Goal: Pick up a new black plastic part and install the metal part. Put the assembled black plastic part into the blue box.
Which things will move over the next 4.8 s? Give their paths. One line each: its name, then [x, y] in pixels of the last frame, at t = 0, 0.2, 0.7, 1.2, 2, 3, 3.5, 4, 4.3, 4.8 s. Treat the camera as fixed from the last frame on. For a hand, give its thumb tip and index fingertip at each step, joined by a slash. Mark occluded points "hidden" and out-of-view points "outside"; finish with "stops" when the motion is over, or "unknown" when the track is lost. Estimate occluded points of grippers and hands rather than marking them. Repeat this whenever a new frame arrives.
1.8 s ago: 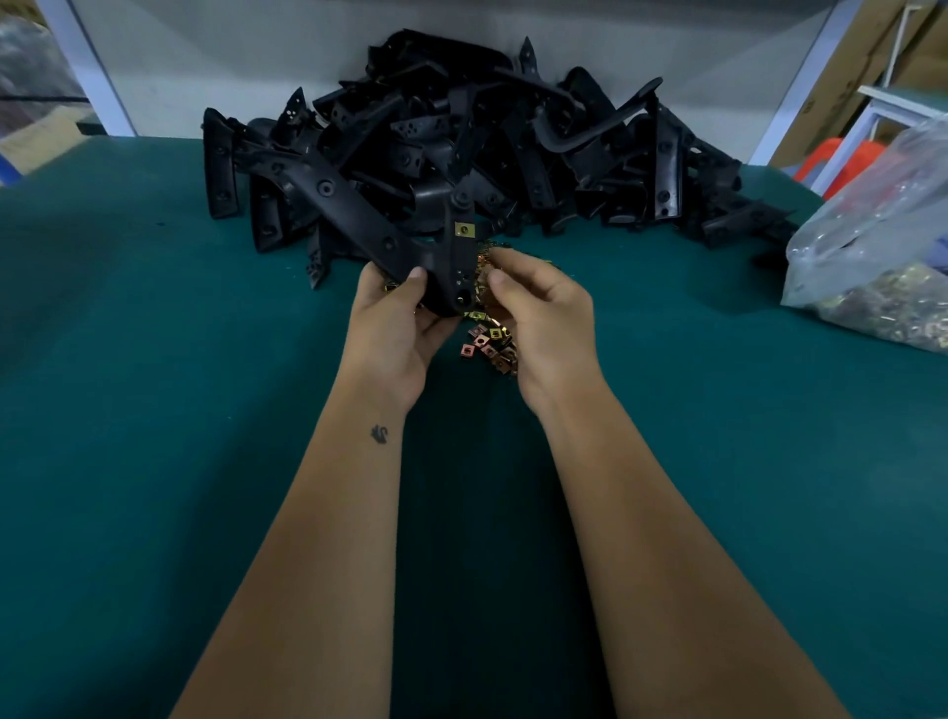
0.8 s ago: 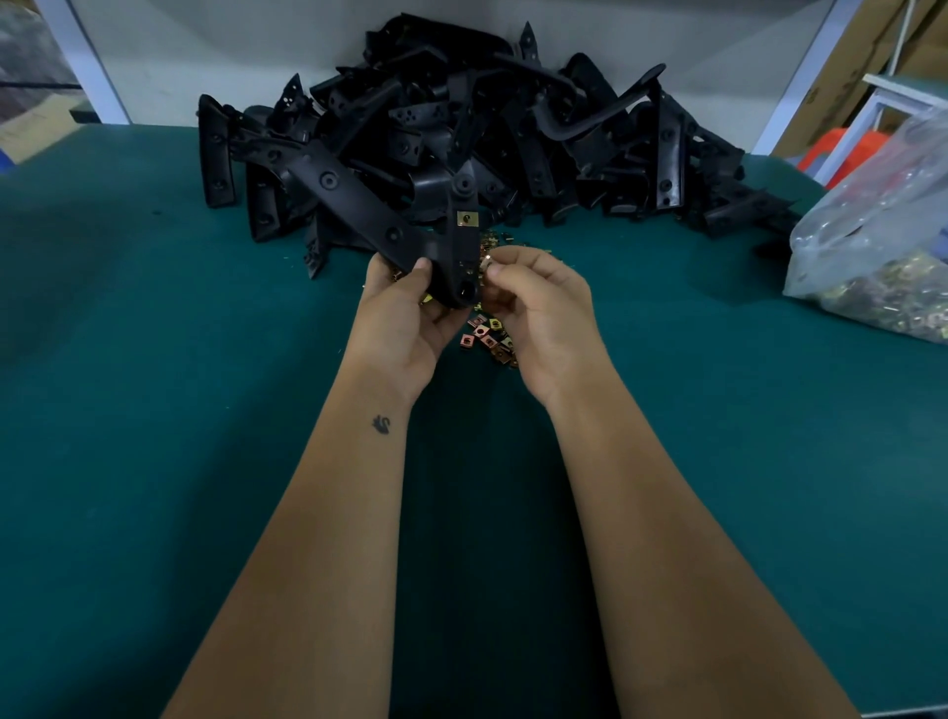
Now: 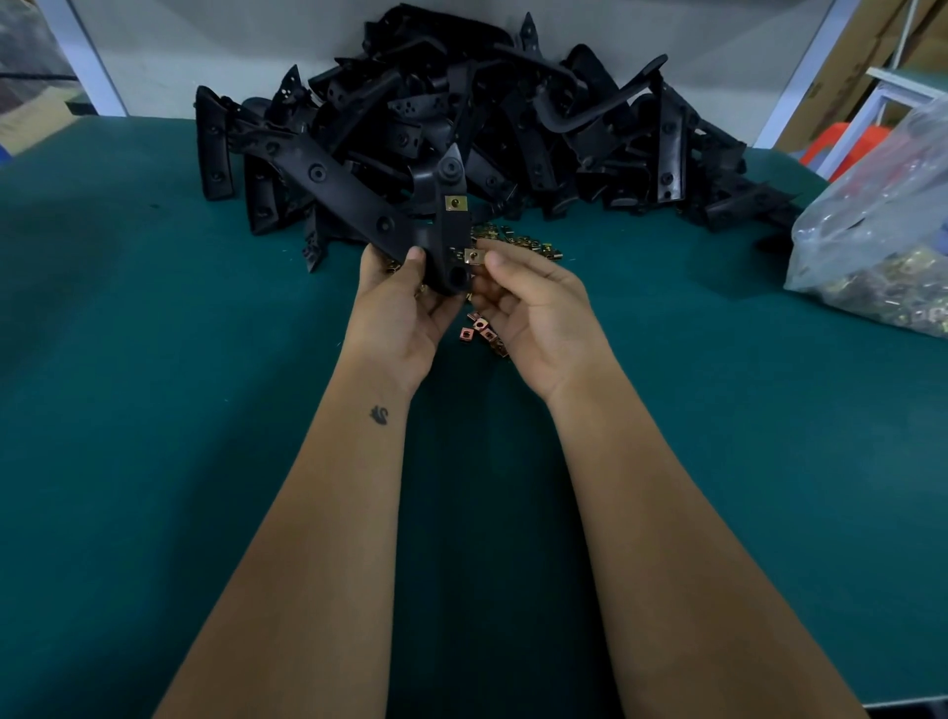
black L-shaped plastic part: [384, 224] [383, 223] [388, 223] [422, 228] [803, 325] outside hidden hidden hidden hidden
small brass square clip: [472, 256] [472, 256] [465, 265] [626, 286] outside hidden hidden hidden hidden hidden
left hand: [421, 252]/[424, 230] [421, 250]/[422, 228] [426, 255]/[424, 233] [462, 263]/[462, 240] [799, 332]/[806, 354] outside outside [875, 331]/[927, 358] [488, 261]/[516, 263] [432, 263]/[455, 265]
right hand: [485, 262]/[475, 246] [477, 264]/[471, 256] [470, 270]/[472, 267] [485, 237]/[486, 237] [816, 321]/[818, 320] outside unknown

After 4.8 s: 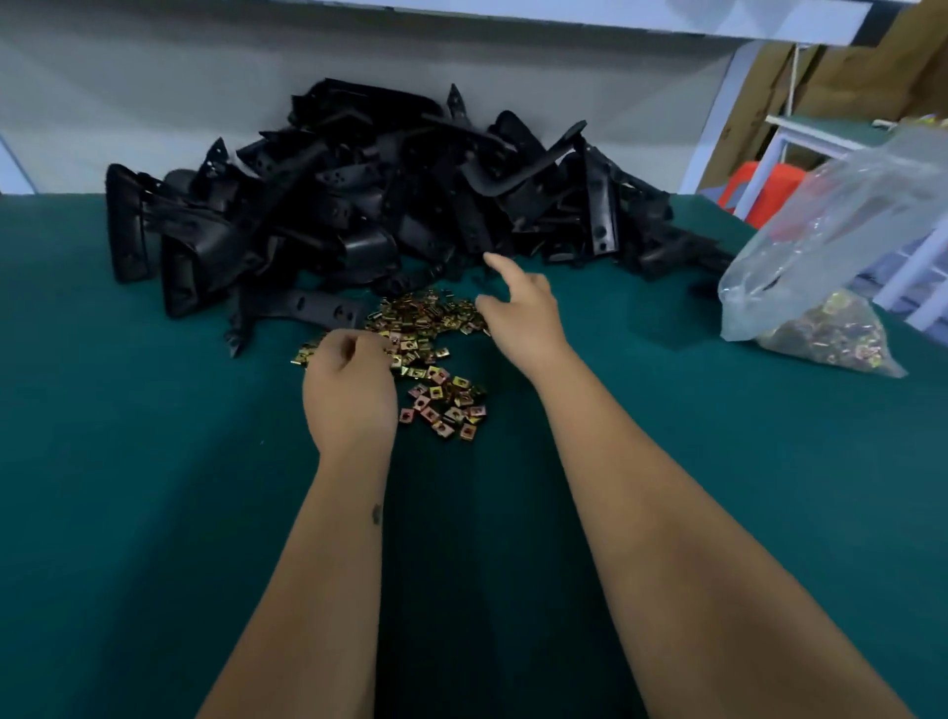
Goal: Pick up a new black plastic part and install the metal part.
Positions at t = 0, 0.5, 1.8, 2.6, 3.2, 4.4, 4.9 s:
black L-shaped plastic part: [289, 305] [313, 296] [376, 286] [338, 308] [330, 311] [332, 313] [346, 312]
left hand: [364, 342]/[388, 342] [319, 338]/[334, 330] [399, 335]/[395, 317] [390, 348]/[368, 331] [385, 346]/[363, 335] [382, 342]/[364, 335] [393, 341]/[378, 327]
right hand: [485, 291]/[483, 250] [356, 304]/[378, 321] [481, 348]/[467, 364] [448, 381]/[440, 369] [427, 375]/[436, 362] [447, 334]/[447, 315] [440, 337]/[444, 322]

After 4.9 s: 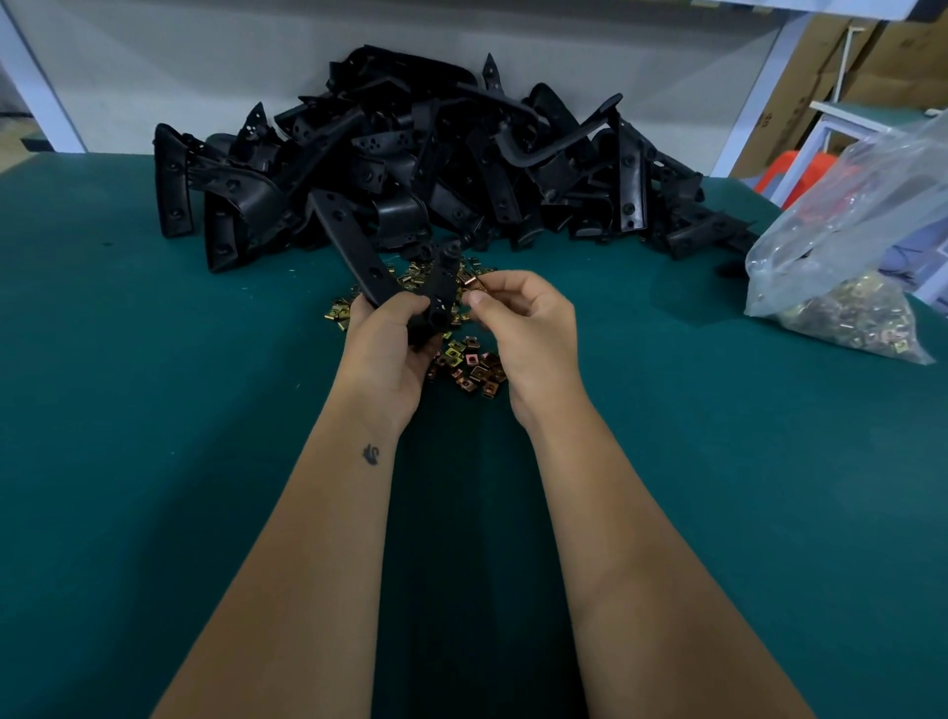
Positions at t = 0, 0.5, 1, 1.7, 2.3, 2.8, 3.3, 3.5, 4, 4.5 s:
black L-shaped plastic part: [376, 276] [375, 271] [392, 265] [410, 258] [414, 257] [409, 253] [416, 258] [411, 260] [321, 270] [290, 279]
small copper-colored square clip: [471, 282] [485, 280] [492, 278] [494, 281] [496, 280] [488, 276] [481, 272] [478, 270] [344, 235] [313, 236]
left hand: [423, 300]/[409, 285] [431, 289]/[409, 276] [443, 304]/[420, 281] [456, 310]/[441, 272] [462, 316]/[446, 272] [453, 276]/[443, 259] [466, 280]/[455, 265] [452, 270]/[458, 263] [347, 258]/[368, 265] [318, 260]/[338, 267]
right hand: [469, 297]/[473, 282] [470, 294]/[472, 273] [480, 292]/[486, 271] [499, 281]/[513, 263] [490, 282]/[518, 279] [479, 288]/[505, 270] [478, 287]/[492, 263] [507, 267]/[485, 259] [480, 305]/[463, 289] [462, 335]/[449, 320]

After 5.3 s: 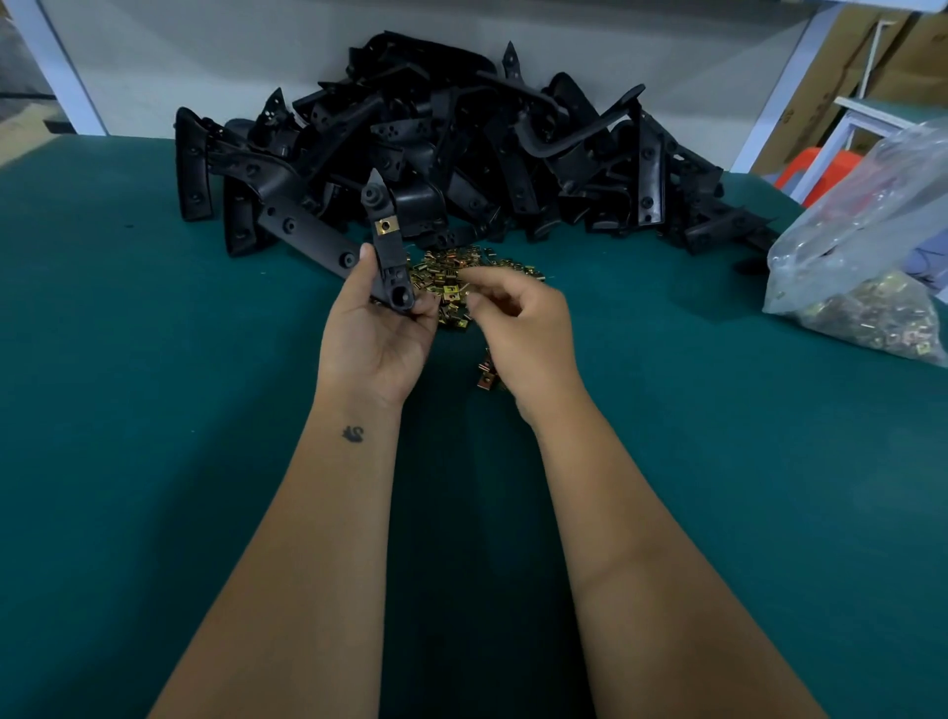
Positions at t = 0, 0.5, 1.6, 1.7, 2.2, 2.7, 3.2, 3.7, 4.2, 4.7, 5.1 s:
black L-shaped plastic part: [345, 258] [365, 256] [381, 256] [381, 257] [388, 254] [394, 261] [396, 263] [409, 269] [423, 273] [312, 270] [304, 270]
small copper-colored square clip: [387, 225] [415, 230] [434, 237] [434, 238] [447, 243] [450, 247] [452, 250] [476, 256] [483, 255] hidden hidden
small bronze square clip: hidden [480, 274] [453, 288] [450, 289] [453, 294] hidden hidden hidden [468, 302] [360, 275] [355, 274]
left hand: [378, 247]/[395, 255] [400, 251]/[416, 256] [415, 252]/[441, 255] [414, 253]/[441, 257] [426, 254]/[446, 257] [429, 259]/[446, 265] [432, 263]/[442, 273] [441, 265]/[468, 273] [458, 267]/[489, 272] [340, 252]/[355, 263] [337, 252]/[349, 264]
right hand: [471, 299]/[456, 268] [489, 281]/[479, 267] [455, 298]/[452, 279] [451, 298]/[449, 281] [447, 296]/[471, 273] [449, 299]/[483, 290] [450, 302]/[500, 299] [448, 301]/[484, 290] [490, 256]/[479, 258] [533, 315]/[531, 320] [453, 319]/[461, 305]

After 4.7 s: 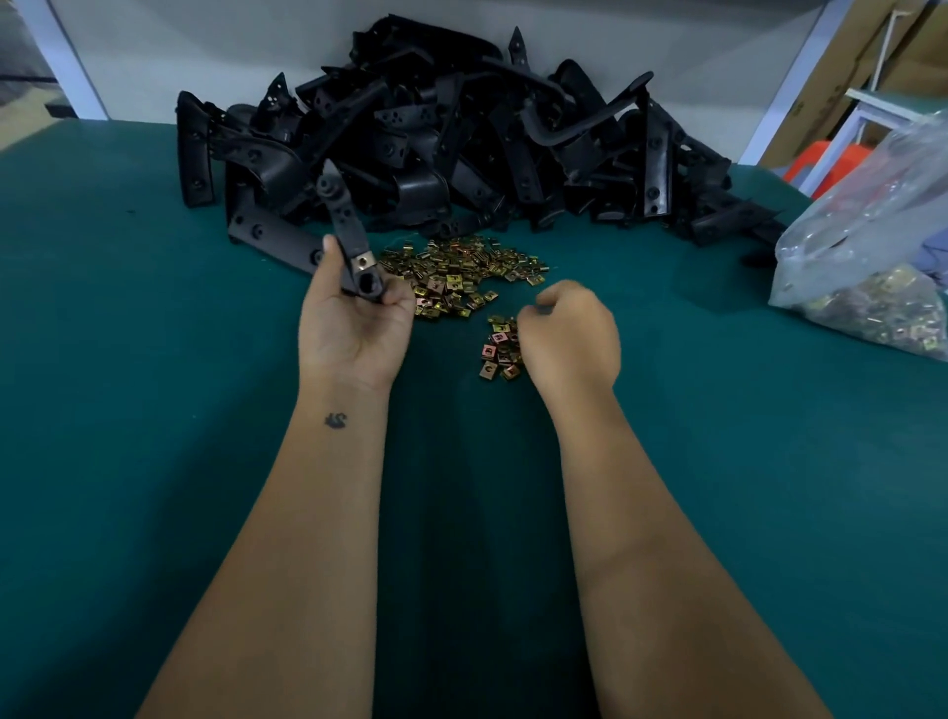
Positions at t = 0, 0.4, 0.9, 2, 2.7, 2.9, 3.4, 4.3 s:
black L-shaped plastic part: [314, 256] [306, 256] [356, 244] [420, 256] [421, 247] [421, 245] [412, 249] [413, 258]
small bronze square clip: [363, 262] [358, 261] [414, 271] [470, 286] [478, 292] [476, 294] [470, 304] [468, 305]
small yellow-gold square clip: hidden hidden [478, 268] [496, 242] [497, 244] [498, 246] [477, 254] [471, 255]
left hand: [343, 239]/[358, 250] [340, 239]/[352, 251] [399, 242]/[405, 252] [458, 253]/[477, 253] [464, 257]/[464, 250] [467, 256]/[459, 246] [461, 247]/[465, 249] [456, 256]/[478, 260]
right hand: [536, 305]/[535, 310] [456, 308]/[464, 294] [479, 282]/[473, 263] [496, 259]/[498, 245] [498, 259]/[501, 246] [493, 259]/[498, 249] [483, 258]/[484, 261] [472, 261]/[461, 271]

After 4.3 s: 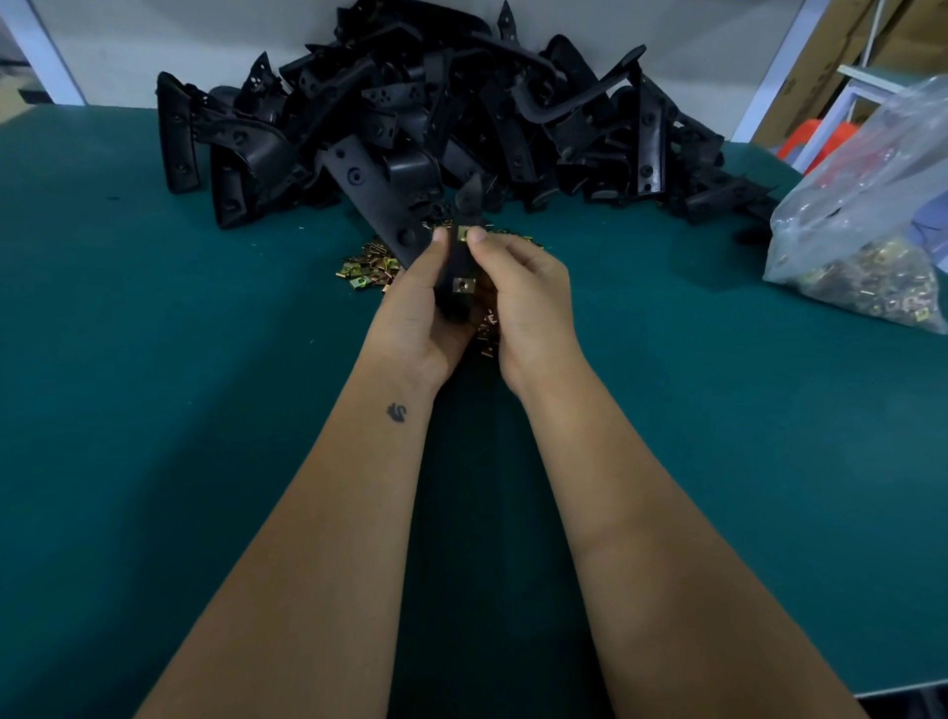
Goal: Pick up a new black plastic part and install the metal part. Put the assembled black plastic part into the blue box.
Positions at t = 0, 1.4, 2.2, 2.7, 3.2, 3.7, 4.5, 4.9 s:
black L-shaped plastic part: [406, 237] [406, 232] [393, 246] [411, 229] [390, 246] [538, 247] outside hidden
small bronze square clip: [464, 285] [491, 264] [475, 244] [476, 232] [478, 219] [642, 197] hidden hidden
small yellow-gold square clip: [465, 233] [481, 210] [447, 197] [491, 211] [446, 178] [602, 157] hidden hidden
left hand: [450, 235]/[472, 239] [466, 270]/[456, 224] [450, 265]/[459, 245] [465, 270]/[462, 222] [430, 236]/[452, 235] [517, 237]/[513, 247] outside outside
right hand: [466, 239]/[455, 249] [448, 237]/[487, 212] [451, 246]/[479, 254] [469, 230]/[488, 215] [467, 237]/[493, 223] [602, 244]/[615, 226] outside unknown

